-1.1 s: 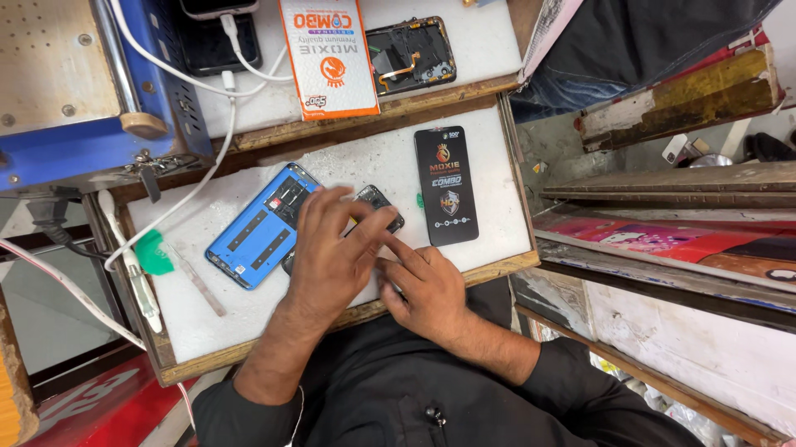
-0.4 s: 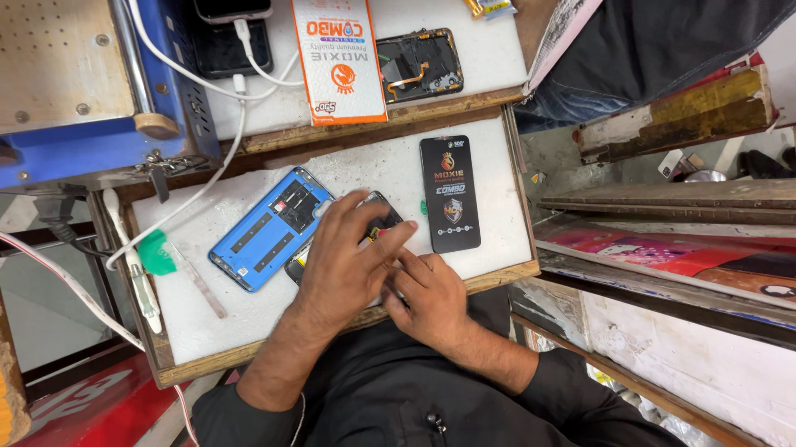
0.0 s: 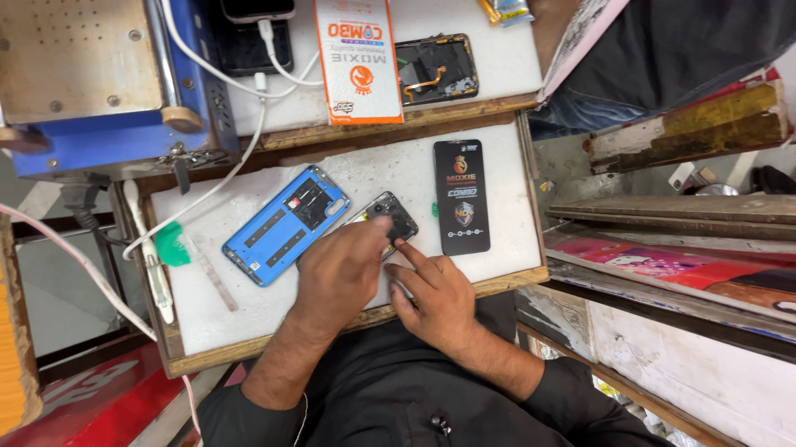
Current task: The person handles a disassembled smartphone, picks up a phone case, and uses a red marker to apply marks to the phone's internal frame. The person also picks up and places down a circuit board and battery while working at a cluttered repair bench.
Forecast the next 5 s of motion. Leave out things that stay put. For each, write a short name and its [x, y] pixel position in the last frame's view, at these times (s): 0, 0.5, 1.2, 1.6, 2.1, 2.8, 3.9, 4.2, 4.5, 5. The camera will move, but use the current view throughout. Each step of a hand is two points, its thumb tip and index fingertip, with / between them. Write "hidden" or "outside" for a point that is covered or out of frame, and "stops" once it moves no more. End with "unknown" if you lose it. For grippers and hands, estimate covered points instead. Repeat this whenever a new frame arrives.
red-handled precision screwdriver: [315, 236] [225, 245] [269, 220] [269, 219] [265, 218] [311, 251] [367, 275] [384, 271] [368, 220] [394, 205]
left hand: [379, 240]/[380, 221] [246, 238]/[186, 223] [289, 219]/[250, 197] [287, 218]/[249, 196] [285, 219]/[242, 197] [332, 255]/[289, 232] [381, 275]/[359, 257] [387, 272]/[374, 257] [381, 220]/[360, 195] [404, 209]/[394, 182]
right hand: [397, 287]/[391, 267] [395, 286]/[389, 268] [396, 284]/[391, 268] [397, 284]/[392, 268] [407, 287]/[400, 275] [385, 274]/[383, 251] [388, 278]/[388, 268] [387, 281]/[390, 251] [399, 272]/[403, 269] [395, 281]/[399, 276]

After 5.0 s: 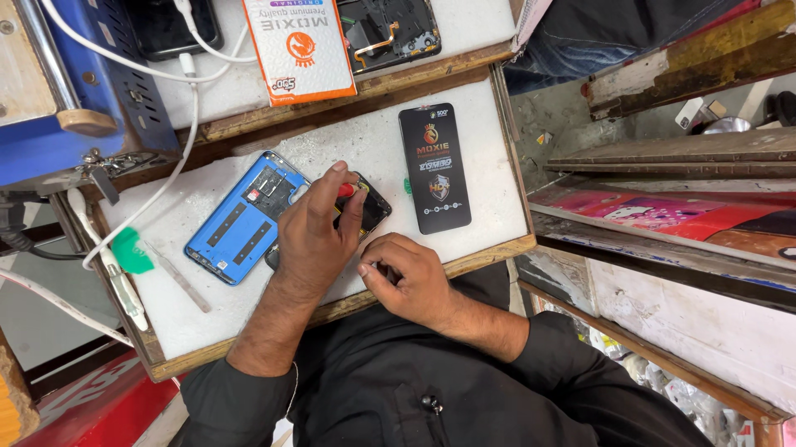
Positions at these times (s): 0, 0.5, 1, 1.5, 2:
left hand: [363, 192]/[339, 166] [364, 197]/[347, 173] [366, 201]/[358, 174] [355, 201]/[383, 165] [359, 197]/[376, 156]
right hand: [364, 270]/[368, 264] [361, 270]/[366, 266] [361, 271]/[366, 267] [357, 274]/[361, 268] [360, 265]/[361, 238]

